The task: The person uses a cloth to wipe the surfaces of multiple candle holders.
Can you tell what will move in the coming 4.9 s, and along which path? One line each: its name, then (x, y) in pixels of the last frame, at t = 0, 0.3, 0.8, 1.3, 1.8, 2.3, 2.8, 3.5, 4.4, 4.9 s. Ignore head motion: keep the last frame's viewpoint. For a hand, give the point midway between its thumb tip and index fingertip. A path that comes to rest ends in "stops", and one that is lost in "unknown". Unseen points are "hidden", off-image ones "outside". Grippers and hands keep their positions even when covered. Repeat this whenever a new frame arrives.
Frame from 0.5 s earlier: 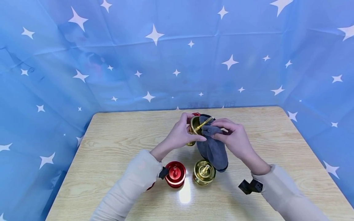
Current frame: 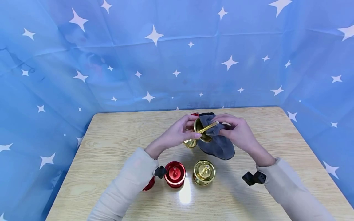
gold candle holder: (199, 132) (197, 131) (200, 139) (196, 131) (197, 136) (197, 132) (189, 121) (197, 121) stops
dark grey cloth: (216, 139) (215, 142) (214, 130) (213, 147) (215, 140) (215, 146) (213, 144) (210, 138) (207, 139) (213, 139)
left hand: (205, 128) (208, 128) (206, 133) (202, 127) (205, 132) (205, 127) (191, 110) (201, 125) stops
right hand: (220, 127) (219, 128) (220, 130) (215, 134) (216, 131) (217, 131) (219, 134) (216, 124) (218, 125) (214, 128)

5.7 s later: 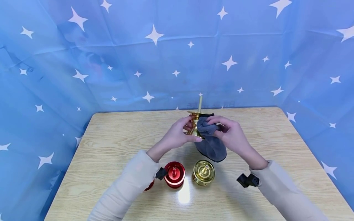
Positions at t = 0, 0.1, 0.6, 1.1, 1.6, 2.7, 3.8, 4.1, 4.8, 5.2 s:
gold candle holder: (195, 122) (196, 122) (195, 122) (194, 122) (193, 122) (195, 122) (197, 127) (195, 126) (197, 137) (198, 139)
dark grey cloth: (211, 139) (210, 139) (208, 139) (209, 141) (209, 142) (208, 141) (211, 141) (214, 140) (225, 143) (225, 145)
left hand: (203, 128) (202, 126) (200, 127) (202, 127) (201, 128) (203, 126) (198, 118) (197, 120) (201, 134) (202, 136)
right hand: (215, 128) (216, 127) (217, 127) (212, 125) (209, 130) (212, 129) (219, 134) (226, 132) (239, 135) (240, 136)

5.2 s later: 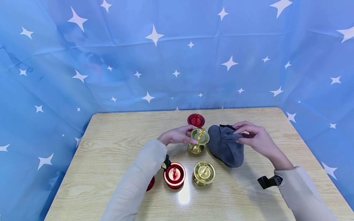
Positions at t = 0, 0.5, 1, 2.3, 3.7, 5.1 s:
red candle holder: (196, 122) (196, 122) (196, 122) (196, 122) (202, 115) (203, 122)
dark grey cloth: (226, 145) (225, 147) (225, 147) (227, 148) (232, 126) (218, 137)
left hand: (202, 136) (201, 138) (200, 141) (191, 121) (202, 110) (206, 118)
right hand: (241, 137) (240, 138) (240, 138) (243, 140) (248, 117) (219, 122)

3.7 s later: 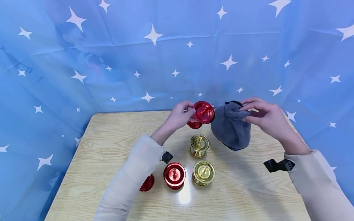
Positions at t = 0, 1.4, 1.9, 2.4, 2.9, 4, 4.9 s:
red candle holder: (201, 114) (202, 122) (202, 122) (203, 119) (204, 121) (201, 124) (201, 123)
dark grey cloth: (231, 126) (217, 137) (217, 137) (223, 135) (220, 135) (216, 139) (227, 131)
left hand: (201, 109) (205, 117) (205, 117) (204, 114) (205, 113) (209, 115) (201, 114)
right hand: (247, 116) (218, 122) (219, 123) (232, 119) (227, 119) (219, 124) (237, 111)

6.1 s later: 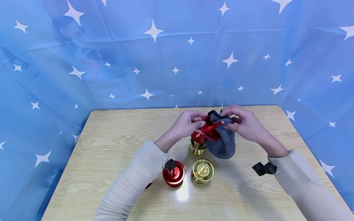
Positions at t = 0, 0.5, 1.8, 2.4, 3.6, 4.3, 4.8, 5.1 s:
red candle holder: (206, 130) (204, 126) (204, 127) (201, 122) (200, 118) (195, 113) (203, 115) (203, 113)
dark grey cloth: (222, 136) (218, 140) (223, 133) (216, 136) stops
left hand: (211, 121) (209, 118) (208, 117) (204, 114) (203, 116) (195, 108) (205, 112) (206, 116)
right hand: (227, 122) (224, 124) (223, 120) (223, 121) (220, 122) (225, 121) (224, 121) (225, 117)

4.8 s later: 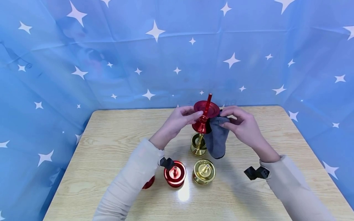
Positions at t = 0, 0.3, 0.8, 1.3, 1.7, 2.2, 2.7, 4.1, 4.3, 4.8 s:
left hand: (206, 113) (208, 116) (208, 120) (208, 120) (211, 121) (206, 119) (210, 120) (212, 123) (211, 122) (205, 117)

